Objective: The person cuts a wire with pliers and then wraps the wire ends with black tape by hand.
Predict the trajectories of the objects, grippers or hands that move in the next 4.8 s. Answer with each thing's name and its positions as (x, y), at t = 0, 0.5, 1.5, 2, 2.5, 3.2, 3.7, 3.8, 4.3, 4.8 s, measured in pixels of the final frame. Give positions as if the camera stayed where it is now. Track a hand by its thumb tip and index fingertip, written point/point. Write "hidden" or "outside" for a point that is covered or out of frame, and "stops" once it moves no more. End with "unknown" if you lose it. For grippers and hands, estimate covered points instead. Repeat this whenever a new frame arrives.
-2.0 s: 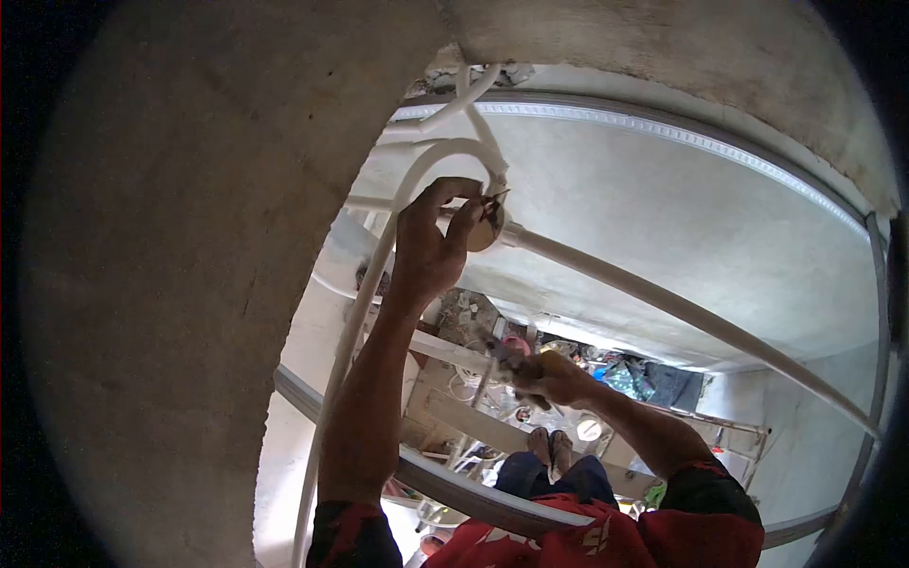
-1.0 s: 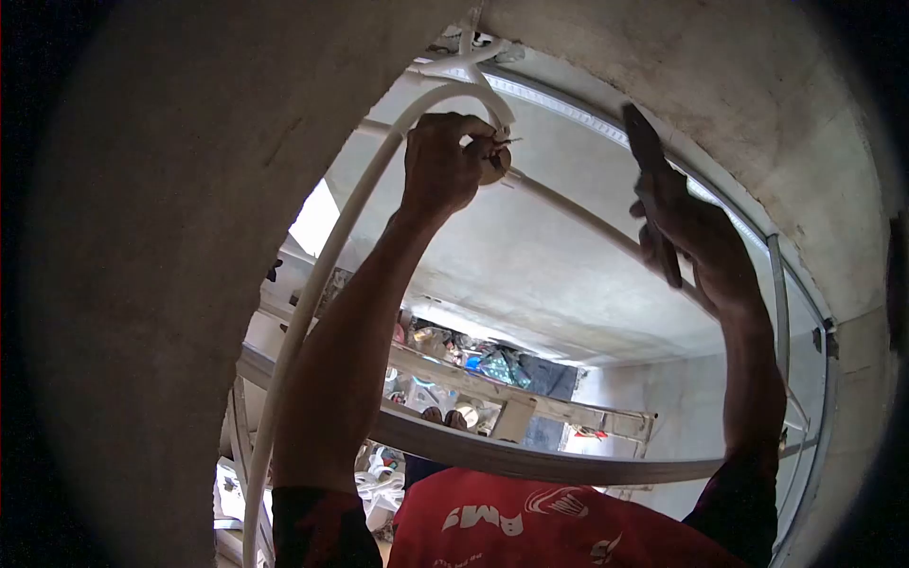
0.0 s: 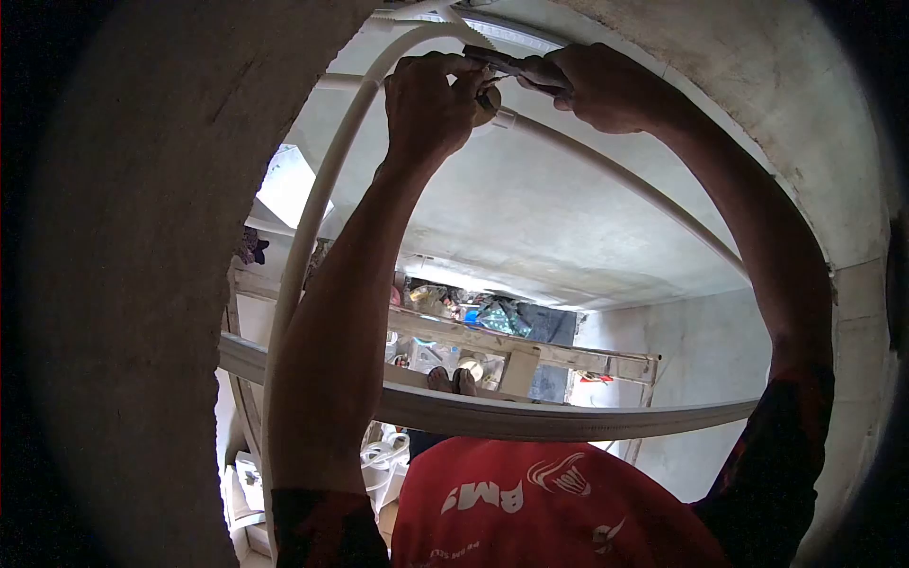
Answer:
metal pliers: (523, 68) (520, 72) (519, 73) (521, 71) (520, 71) (520, 73) (578, 69) (579, 80) (555, 90) (547, 85)
right hand: (560, 101)/(558, 76) (557, 100)/(554, 79) (547, 103)/(557, 90) (544, 101)/(555, 92) (547, 104)/(564, 92) (541, 116)/(562, 114) (575, 90)/(587, 101) (576, 98)/(579, 103) (587, 118)/(568, 103) (583, 118)/(559, 106)

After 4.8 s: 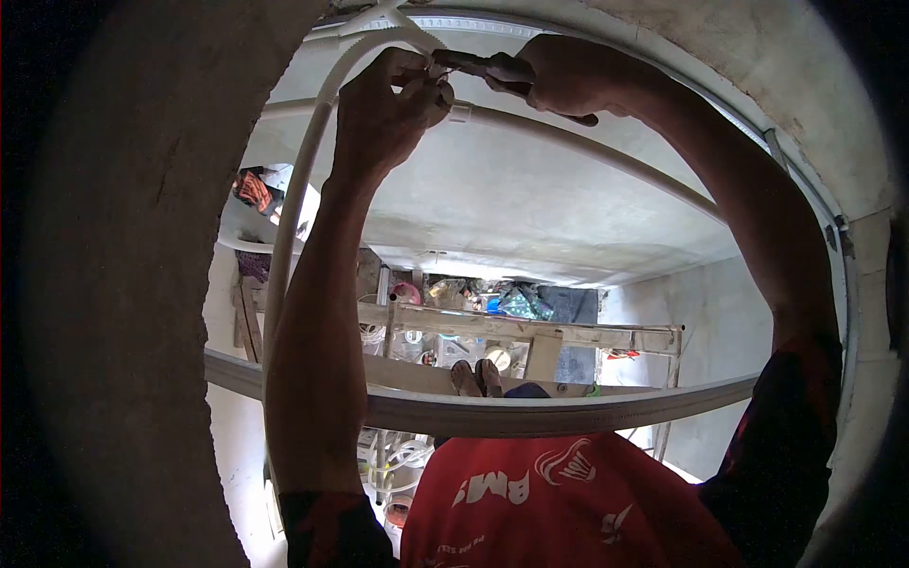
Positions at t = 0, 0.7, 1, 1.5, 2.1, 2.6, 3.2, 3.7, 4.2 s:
metal pliers: (500, 68) (522, 48) (518, 41) (524, 60) (778, 228) (783, 256) (774, 256) stops
left hand: (436, 76)/(423, 63) (449, 77)/(434, 59) (443, 76)/(439, 56) (426, 72)/(420, 58) (410, 75)/(407, 68) (468, 108)/(431, 71) (432, 93)/(426, 69) (417, 98)/(425, 60) (417, 84)/(419, 78)
right hand: (544, 96)/(518, 88) (563, 43)/(544, 22) (554, 29)/(536, 6) (561, 88)/(542, 68) (773, 223)/(768, 218) (783, 245)/(771, 230) (780, 244)/(762, 224) (772, 238)/(762, 228) (763, 243)/(759, 228)

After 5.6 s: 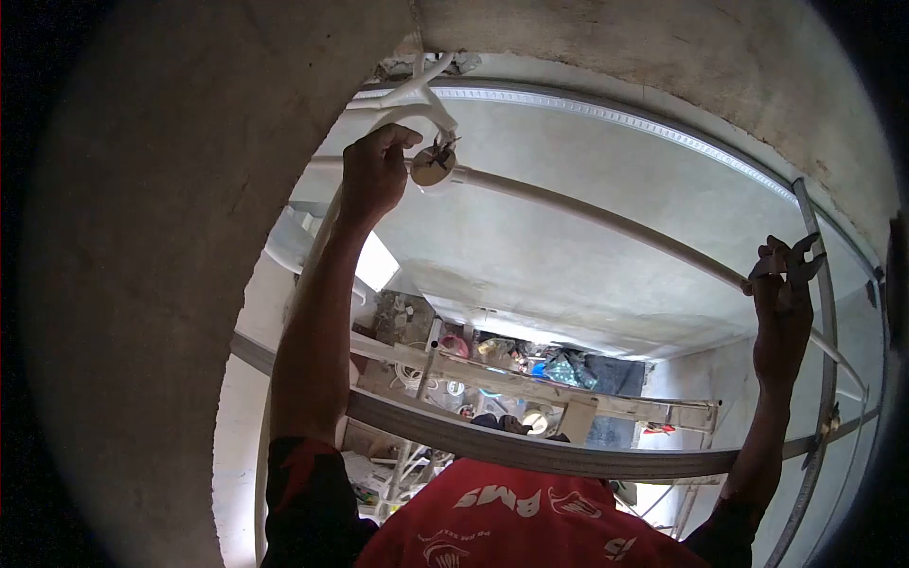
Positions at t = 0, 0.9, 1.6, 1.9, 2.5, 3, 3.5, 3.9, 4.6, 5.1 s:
metal pliers: (790, 266) (772, 265) (768, 266) (720, 276) (506, 138) (503, 123) (442, 97) (415, 102) (504, 119) (486, 112)
left hand: (404, 132)/(413, 132) (439, 183)/(410, 146) (436, 150)/(429, 153) (436, 148)/(433, 152) (435, 150)/(429, 151) (439, 156)/(431, 157) (434, 165)/(436, 160) (442, 151)/(433, 152) stops
right hand: (768, 270)/(774, 235) (756, 279)/(762, 245) (743, 288)/(730, 275) (704, 306)/(694, 302) (540, 146)/(529, 140) (535, 137)/(526, 122) (447, 126)/(459, 116) (425, 115)/(440, 101) (536, 120)/(533, 117) (520, 105)/(522, 103)

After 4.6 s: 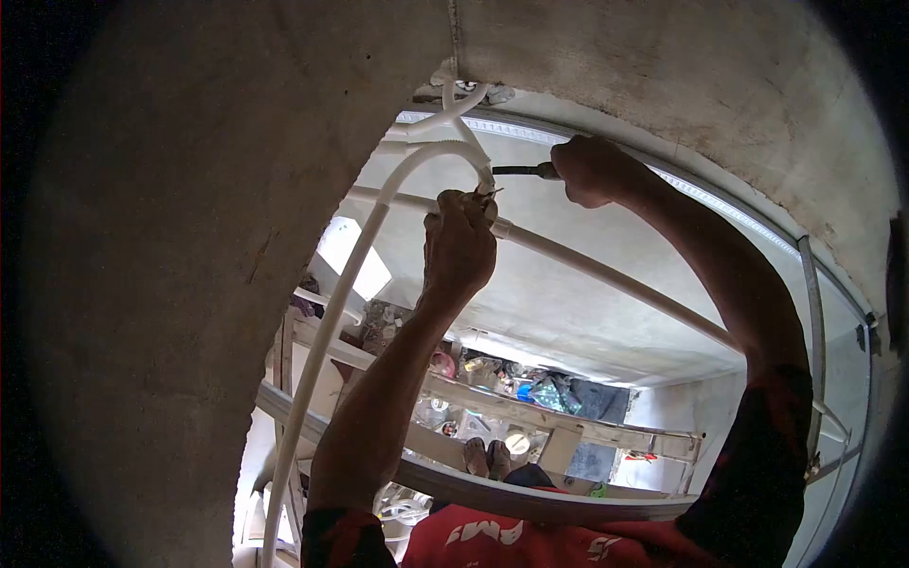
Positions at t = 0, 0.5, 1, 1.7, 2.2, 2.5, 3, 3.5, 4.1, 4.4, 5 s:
metal pliers: (543, 170) (529, 164) (536, 190) (533, 194) (538, 185) (551, 180) (675, 202) (812, 370) (773, 459) (770, 460) (772, 445)
left hand: (476, 201)/(467, 199) (478, 197)/(466, 198) (482, 202)/(467, 196) (477, 212)/(478, 202) (489, 243)/(462, 187) (483, 235)/(461, 206) (488, 231)/(478, 212) (459, 223)/(464, 209) (499, 196)/(495, 171) (497, 186)/(491, 175) (490, 168)/(481, 170)
right hand: (577, 177)/(572, 172) (567, 164)/(566, 159) (549, 212)/(562, 205) (553, 217)/(560, 212) (560, 199)/(563, 186) (572, 200)/(574, 188) (679, 235)/(683, 202) (799, 371)/(813, 343) (768, 447)/(783, 430) (764, 445)/(778, 430) (762, 438)/(777, 425)

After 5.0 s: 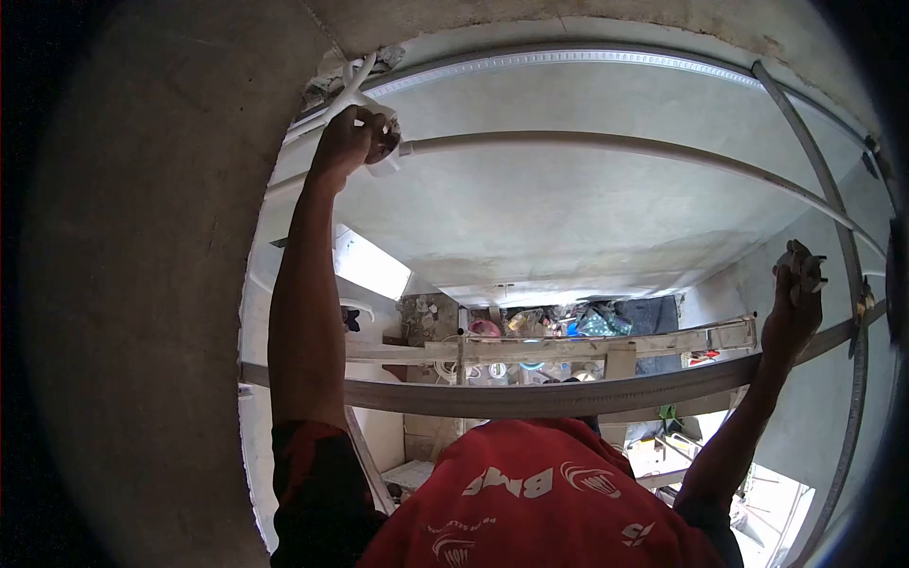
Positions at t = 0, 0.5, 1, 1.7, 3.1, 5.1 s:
metal pliers: (802, 271) (799, 270) (794, 267) (786, 262) hidden hidden
left hand: (383, 112)/(381, 119) (379, 146)/(377, 118) (398, 131)/(383, 154) (349, 120)/(354, 113) (561, 398)/(521, 378) (571, 403)/(538, 401)
right hand: (787, 266)/(798, 246) (782, 263)/(790, 240) (776, 262)/(784, 242) (771, 261)/(781, 244) (660, 412)/(664, 409) (656, 386)/(654, 380)

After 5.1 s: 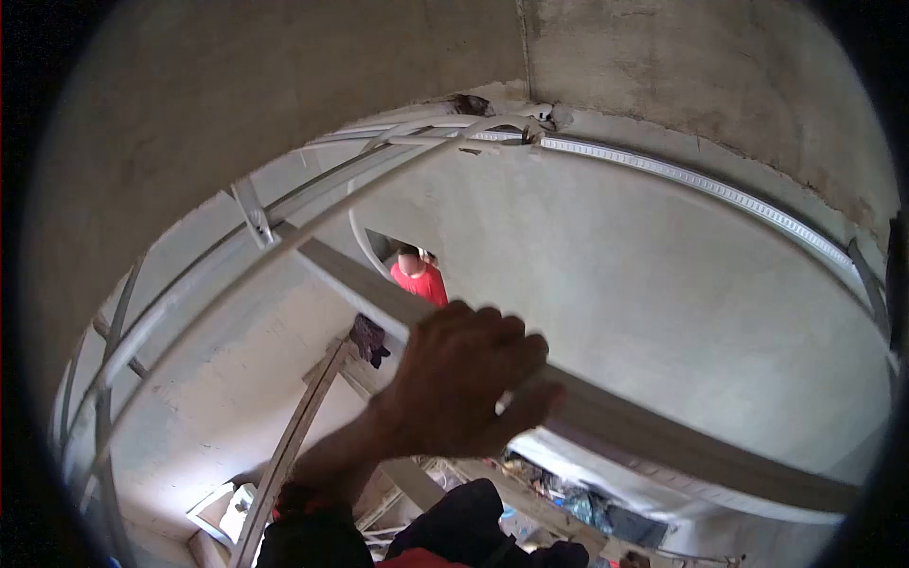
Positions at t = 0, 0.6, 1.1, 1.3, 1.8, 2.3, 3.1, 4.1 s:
roll of black tape: hidden (702, 219) (634, 186) (643, 197) (631, 213) (596, 199) (598, 202) (597, 216)
left hand: (559, 387)/(518, 370) (585, 188)/(614, 169) (618, 180)/(627, 174) (627, 192)/(629, 189) (614, 207)/(634, 185) (579, 193)/(603, 169) (574, 187)/(580, 190) (575, 212)/(582, 211)
right hand: (623, 556)/(623, 551) (724, 224)/(704, 210) (649, 198)/(645, 184) (648, 206)/(649, 187) (639, 241)/(639, 212) (611, 226)/(608, 201) (611, 224)/(604, 208) (597, 223)/(608, 226)

